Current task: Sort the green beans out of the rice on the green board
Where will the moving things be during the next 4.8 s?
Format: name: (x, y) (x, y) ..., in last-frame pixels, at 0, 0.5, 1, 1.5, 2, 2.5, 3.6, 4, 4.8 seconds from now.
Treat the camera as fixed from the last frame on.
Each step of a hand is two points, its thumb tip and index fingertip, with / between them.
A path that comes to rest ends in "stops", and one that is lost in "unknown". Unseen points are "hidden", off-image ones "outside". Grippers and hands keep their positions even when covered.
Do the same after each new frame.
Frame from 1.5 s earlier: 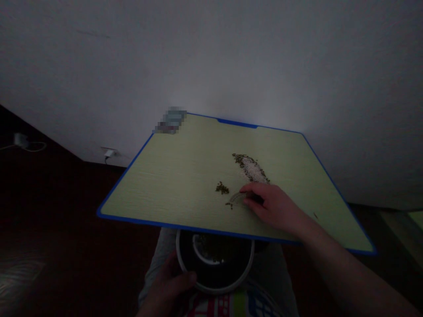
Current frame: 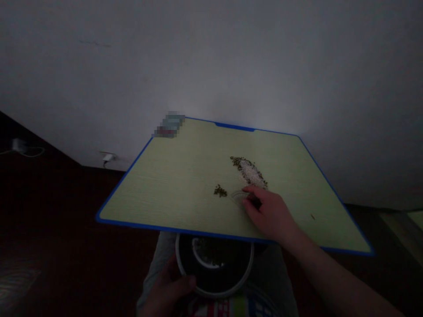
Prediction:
clear plastic scraper: (241, 197) (237, 196) (243, 188) (246, 183) (247, 186) (241, 194) (240, 191) (240, 190) (242, 186)
right hand: (245, 199)/(240, 191) (241, 200)/(237, 192) (249, 191)/(245, 182) (252, 186)/(248, 178) (252, 187)/(248, 180) (248, 196)/(241, 189) (246, 193)/(240, 186) (246, 193)/(240, 186) (246, 188)/(241, 181)

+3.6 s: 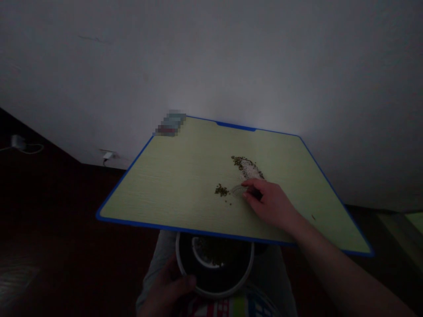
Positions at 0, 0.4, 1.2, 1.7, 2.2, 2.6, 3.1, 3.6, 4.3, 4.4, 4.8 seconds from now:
clear plastic scraper: (241, 190) (241, 190) (243, 185) (240, 194) (241, 190) (241, 188) (241, 184) (238, 188) (241, 185) (244, 183) (245, 179)
right hand: (247, 193)/(241, 186) (247, 193)/(241, 185) (247, 188)/(242, 181) (245, 198)/(240, 191) (246, 194)/(241, 186) (245, 191)/(241, 183) (245, 187)/(240, 180) (243, 191)/(238, 184) (245, 187)/(240, 180) (246, 186)/(242, 179) (247, 182)/(244, 175)

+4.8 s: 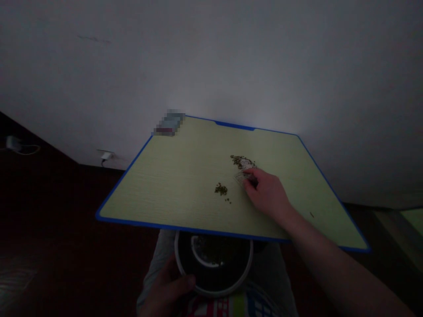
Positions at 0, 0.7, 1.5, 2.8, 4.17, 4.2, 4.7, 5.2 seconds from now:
clear plastic scraper: (244, 178) (238, 196) (230, 196) (189, 210) (236, 187) (236, 187) (234, 196) (234, 198)
round metal bowl: (213, 259) (215, 259) (215, 258) (204, 257) (213, 260) stops
left hand: (198, 278)/(191, 240) (199, 278)/(194, 239) (198, 279)/(194, 239) (188, 278)/(185, 240) (195, 279)/(195, 239) stops
right hand: (246, 181)/(243, 174) (245, 198)/(239, 191) (236, 197)/(229, 189) (196, 209)/(185, 206) (242, 189)/(236, 181) (242, 189)/(236, 182) (240, 201)/(233, 192) (239, 200)/(233, 193)

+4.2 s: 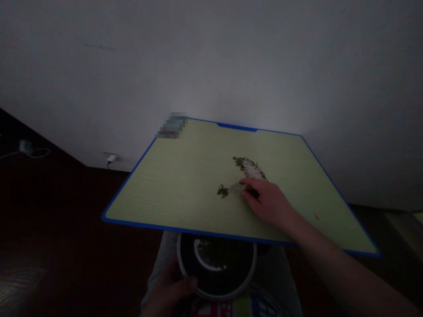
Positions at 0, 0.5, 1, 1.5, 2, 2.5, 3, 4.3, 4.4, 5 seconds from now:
clear plastic scraper: (239, 188) (237, 198) (237, 199) (238, 197) (241, 195) (245, 190) (247, 196) (241, 201) (240, 199) (251, 182)
right hand: (245, 191)/(239, 183) (243, 203)/(236, 194) (242, 202)/(235, 195) (245, 200)/(240, 191) (245, 199)/(240, 190) (253, 192)/(245, 185) (253, 199)/(246, 193) (248, 204)/(240, 196) (246, 203)/(240, 194) (254, 184)/(251, 177)

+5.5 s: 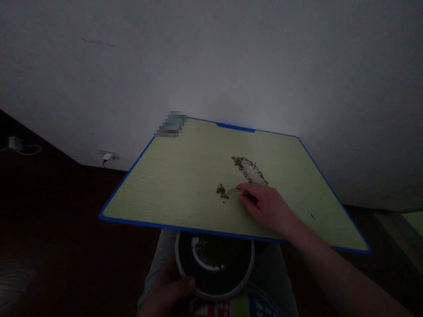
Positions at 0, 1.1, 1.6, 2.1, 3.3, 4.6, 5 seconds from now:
clear plastic scraper: (236, 194) (236, 195) (234, 192) (230, 191) (206, 205) (200, 221) (228, 214)
round metal bowl: (215, 261) (214, 260) (214, 260) (214, 260) (211, 259) (204, 256) (207, 256)
left hand: (197, 279)/(196, 244) (196, 281)/(197, 247) (197, 281)/(197, 244) (196, 281)/(196, 241) (194, 280)/(190, 239) (187, 277)/(189, 241) (191, 277)/(189, 237)
right hand: (243, 196)/(236, 190) (242, 198)/(235, 190) (238, 194)/(232, 187) (234, 194)/(228, 186) (214, 201)/(203, 198) (205, 222)/(195, 214) (235, 216)/(227, 208)

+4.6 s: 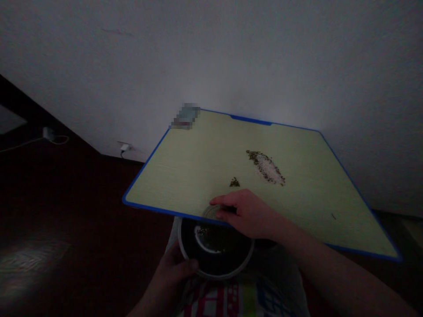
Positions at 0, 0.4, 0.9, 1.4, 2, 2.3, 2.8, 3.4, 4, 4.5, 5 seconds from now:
clear plastic scraper: (213, 211) (241, 207) (252, 189) (249, 186) (249, 187) (247, 187) stops
right hand: (218, 213)/(208, 205) (248, 210)/(239, 201) (257, 192)/(252, 184) (253, 189)/(248, 181) (251, 190)/(247, 181) (250, 191)/(245, 182) (250, 190)/(246, 181) (250, 190)/(246, 181) (248, 189)/(243, 180) stops

